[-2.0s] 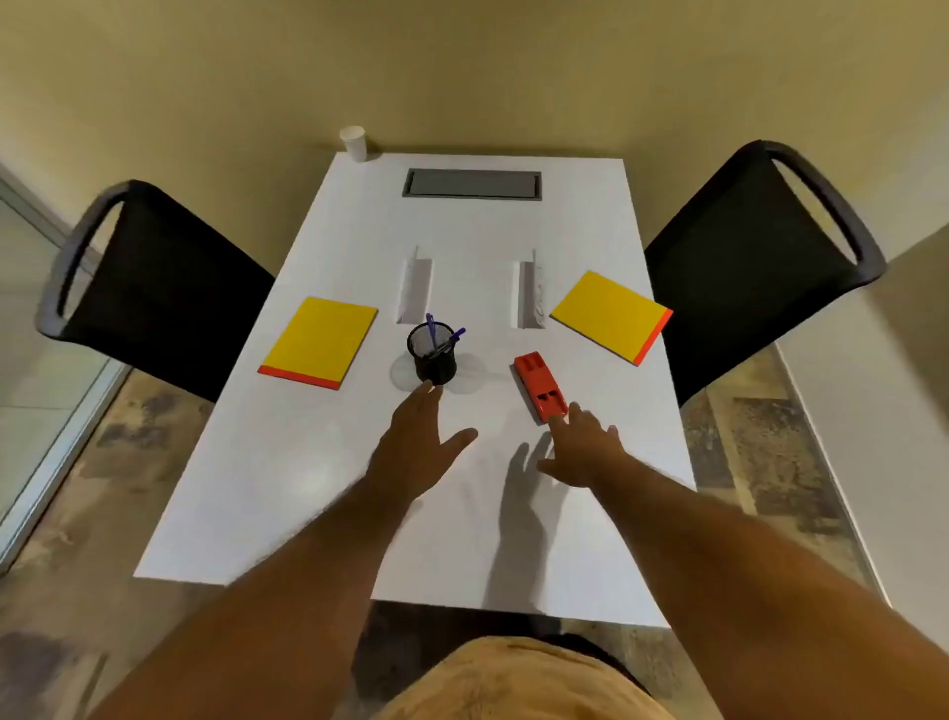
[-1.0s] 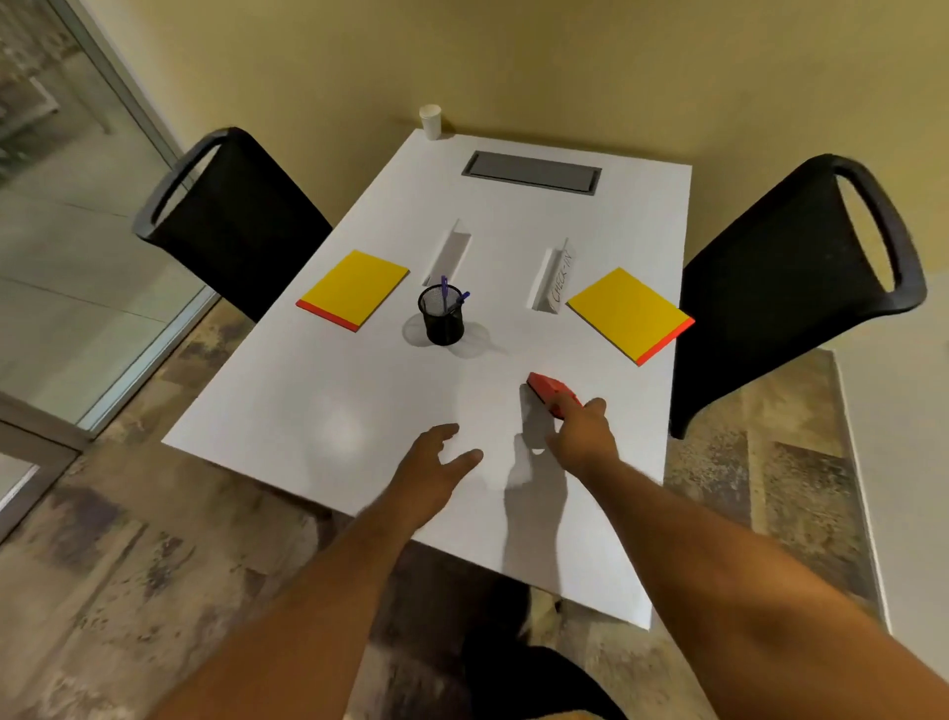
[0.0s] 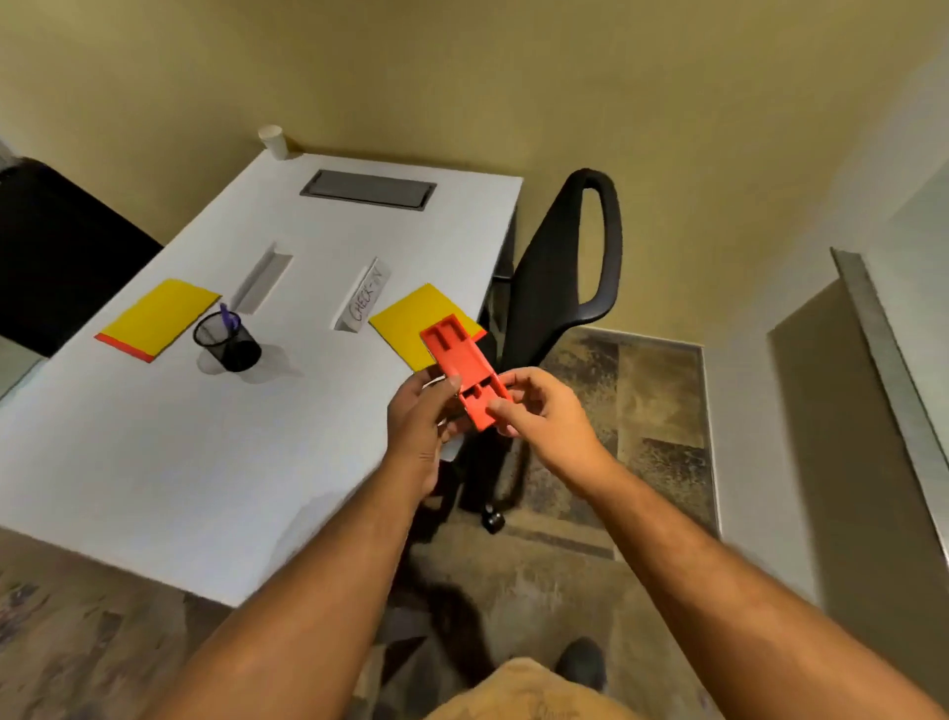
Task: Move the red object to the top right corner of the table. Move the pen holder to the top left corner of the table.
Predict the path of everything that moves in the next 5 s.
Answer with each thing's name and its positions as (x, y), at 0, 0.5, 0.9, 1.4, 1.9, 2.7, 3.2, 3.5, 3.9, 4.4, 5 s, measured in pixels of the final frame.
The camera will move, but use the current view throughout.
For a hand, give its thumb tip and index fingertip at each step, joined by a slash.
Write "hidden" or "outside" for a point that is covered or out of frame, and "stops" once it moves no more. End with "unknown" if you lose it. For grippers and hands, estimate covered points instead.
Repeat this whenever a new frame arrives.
red plastic whiteboard eraser: (467, 370) (539, 238) (562, 167) (547, 153) (516, 148) (475, 170) (472, 175) stops
left hand: (459, 383)/(454, 374) (542, 244)/(527, 242) (562, 166)/(557, 166) (552, 146)/(549, 156) (522, 139)/(514, 145) (474, 187)/(474, 190) (482, 179)/(481, 182) (485, 188)/(483, 193) (481, 186)/(480, 190) (463, 200)/(456, 205) (456, 337)/(441, 345)
right hand: (494, 401)/(498, 387) (581, 248)/(576, 238) (600, 168)/(596, 164) (580, 148)/(578, 148) (544, 136)/(541, 141) (497, 160)/(496, 162) (484, 169)/(484, 175) (490, 175)/(475, 167) (488, 175)/(479, 167) (463, 198)/(459, 198) (454, 297)/(439, 295)

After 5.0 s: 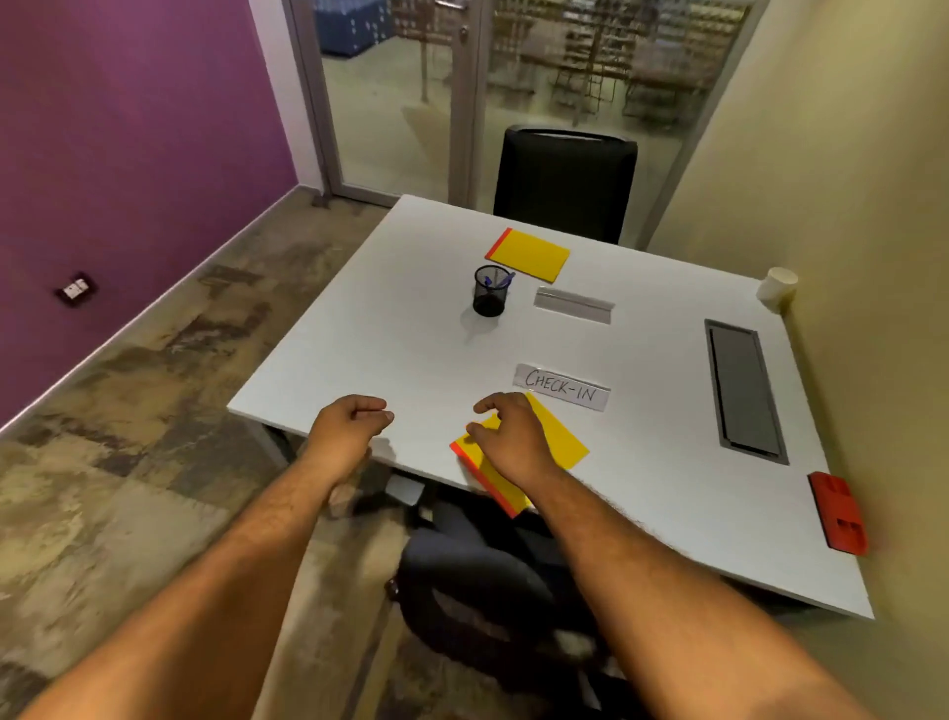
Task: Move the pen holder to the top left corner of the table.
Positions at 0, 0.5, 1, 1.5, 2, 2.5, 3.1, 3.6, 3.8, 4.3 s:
black mesh pen holder with pens: (491, 291) (491, 291) (491, 291) (491, 291) (491, 291) (491, 291) (491, 293) (471, 230) (467, 195) (459, 148)
left hand: (388, 416)/(388, 407) (246, 391)/(245, 386) (225, 307)/(227, 301) (207, 249)/(226, 242) (275, 204)/(282, 197) (372, 180)/(379, 172) (445, 200)/(454, 202) (451, 200)/(471, 202) (435, 182)/(469, 182) (431, 136)/(459, 130)
right hand: (472, 431)/(476, 416) (349, 379)/(358, 363) (299, 319)/(316, 307) (261, 267)/(288, 263) (294, 236)/(321, 238) (412, 246)/(442, 250) (457, 264)/(478, 274) (452, 207)/(459, 211) (441, 170)/(443, 168) (434, 116)/(455, 127)

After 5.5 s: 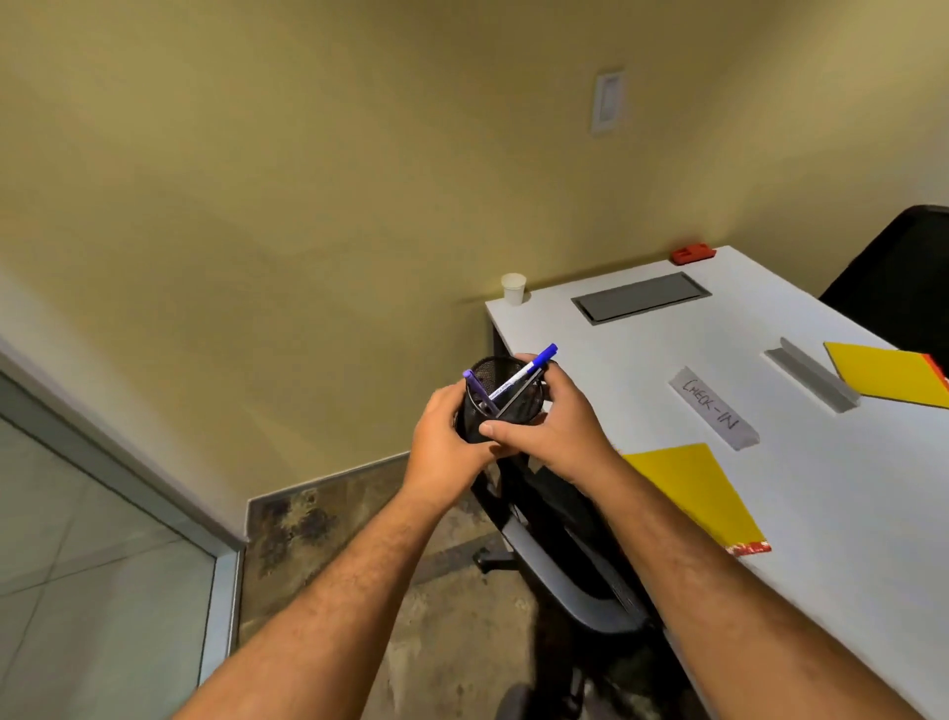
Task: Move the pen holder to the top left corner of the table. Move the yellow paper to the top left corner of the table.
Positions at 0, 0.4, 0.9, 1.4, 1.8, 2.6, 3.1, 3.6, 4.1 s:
black mesh pen holder with pens: (500, 399) (465, 321) (464, 296) (494, 288) (535, 282) (552, 277) stops
left hand: (514, 443)/(493, 382) (466, 349)/(457, 304) (432, 319)/(442, 296) (445, 289)/(451, 280) (475, 259)/(481, 252) (512, 263)/(523, 252) (515, 268)/(522, 264) (504, 260)/(512, 252) (504, 313)/(515, 307)
right hand: (480, 427)/(512, 354) (439, 327)/(475, 286) (430, 286)/(472, 274) (463, 270)/(504, 270) (512, 264)/(549, 266) (537, 266)/(564, 261) (537, 269)/(578, 263) (522, 281)/(558, 279) (521, 310)/(542, 314)

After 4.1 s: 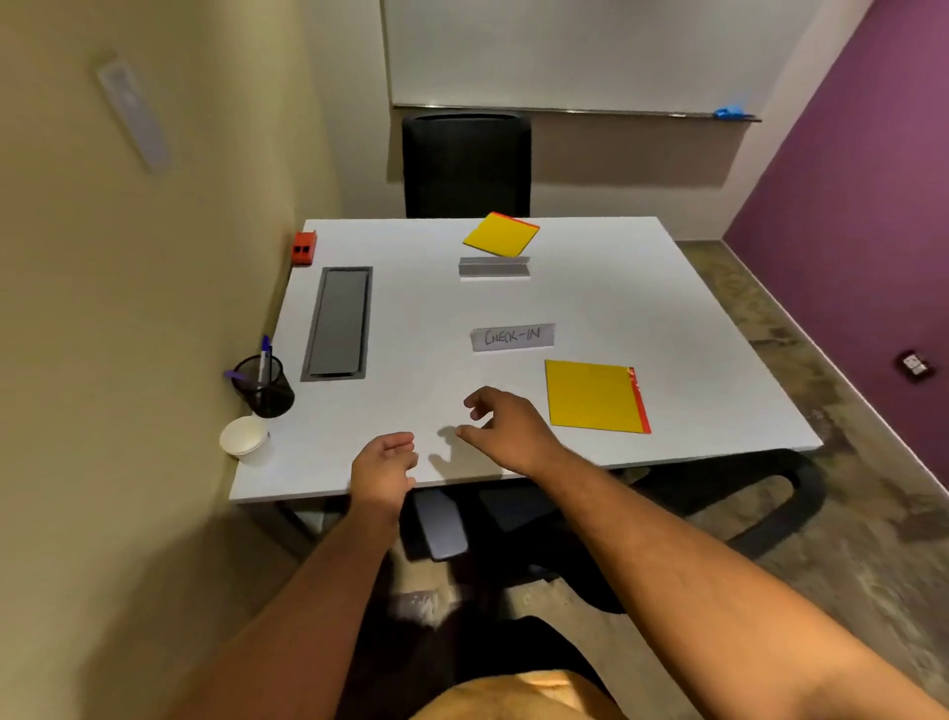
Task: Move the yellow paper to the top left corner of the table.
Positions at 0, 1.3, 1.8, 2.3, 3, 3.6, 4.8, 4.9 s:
yellow notepad with red strip: (596, 396) (596, 396) (596, 396) (587, 404) (591, 402) (516, 378) (366, 407) (371, 387)
left hand: (411, 459)/(413, 439) (590, 402)/(587, 393) (607, 397)/(612, 386) (619, 399)/(597, 405) (606, 412)/(608, 413) (538, 415)/(539, 406) (329, 517)/(311, 499) (313, 500)/(293, 486)
right hand: (457, 430)/(467, 408) (672, 377)/(673, 371) (652, 367)/(649, 360) (640, 376)/(624, 359) (638, 367)/(634, 360) (596, 363)/(588, 359) (452, 434)/(439, 416) (448, 411)/(437, 395)

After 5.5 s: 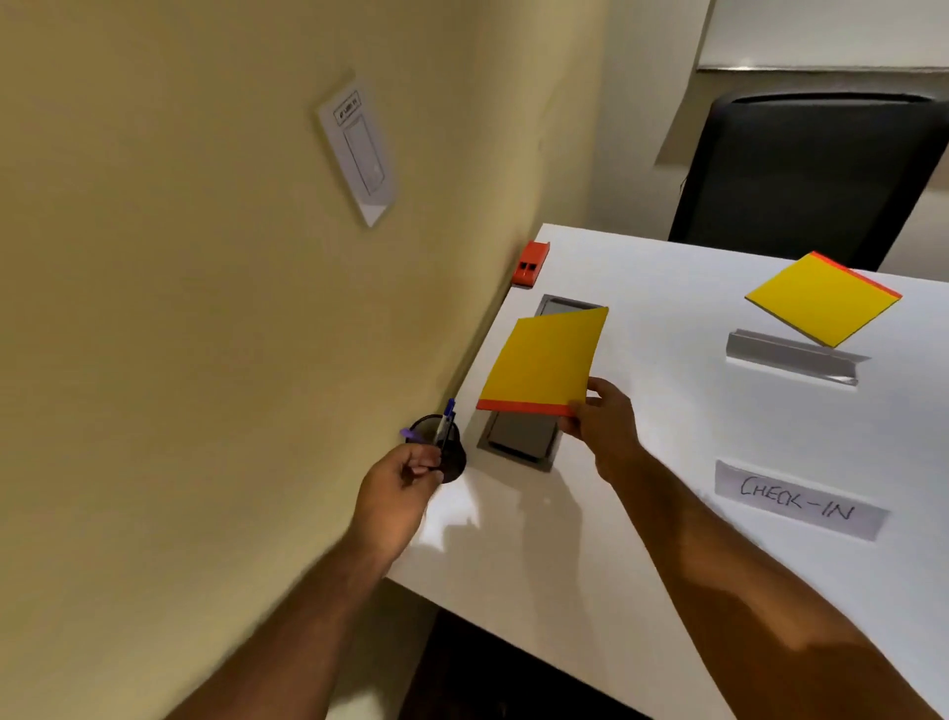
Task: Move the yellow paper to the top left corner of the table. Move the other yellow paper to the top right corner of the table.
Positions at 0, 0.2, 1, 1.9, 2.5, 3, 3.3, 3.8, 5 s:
yellow notepad with red strip: (543, 362) (505, 362) (501, 374) stops
left hand: (430, 479)/(436, 461) (427, 459)/(433, 437) (421, 456)/(427, 440) (418, 556)/(421, 545) outside outside unknown
right hand: (570, 409)/(569, 387) (530, 393)/(530, 385) (519, 411)/(533, 403) (514, 509)/(519, 510) outside outside unknown

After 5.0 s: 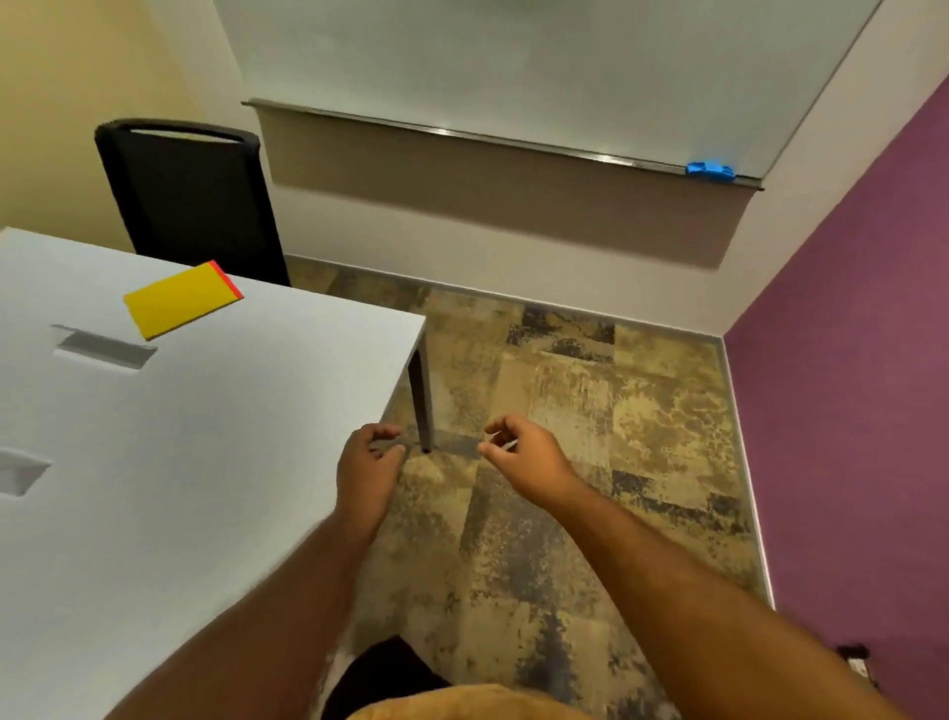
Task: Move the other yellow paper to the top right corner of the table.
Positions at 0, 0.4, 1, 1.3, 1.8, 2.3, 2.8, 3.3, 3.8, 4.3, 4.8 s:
yellow notepad with red strip: (182, 298) (182, 298) (182, 298) (182, 298) (182, 298) (185, 300) (194, 323) (137, 250) (37, 162) (14, 159) outside
left hand: (402, 446)/(401, 427) (328, 356)/(319, 338) (242, 277)/(231, 269) (255, 267)/(235, 270) (254, 245)/(236, 248) (221, 270)/(209, 276) (224, 267)/(214, 278) (192, 218)/(188, 233) (101, 108)/(96, 116) (22, 88)/(24, 96) outside
right hand: (479, 438)/(486, 430) (392, 324)/(393, 318) (280, 240)/(285, 241) (280, 233)/(284, 234) (269, 207)/(270, 207) (200, 249)/(191, 248) (217, 259)/(197, 258) (128, 177)/(126, 175) (106, 103)/(97, 90) (34, 97)/(16, 111) (17, 144)/(9, 152)

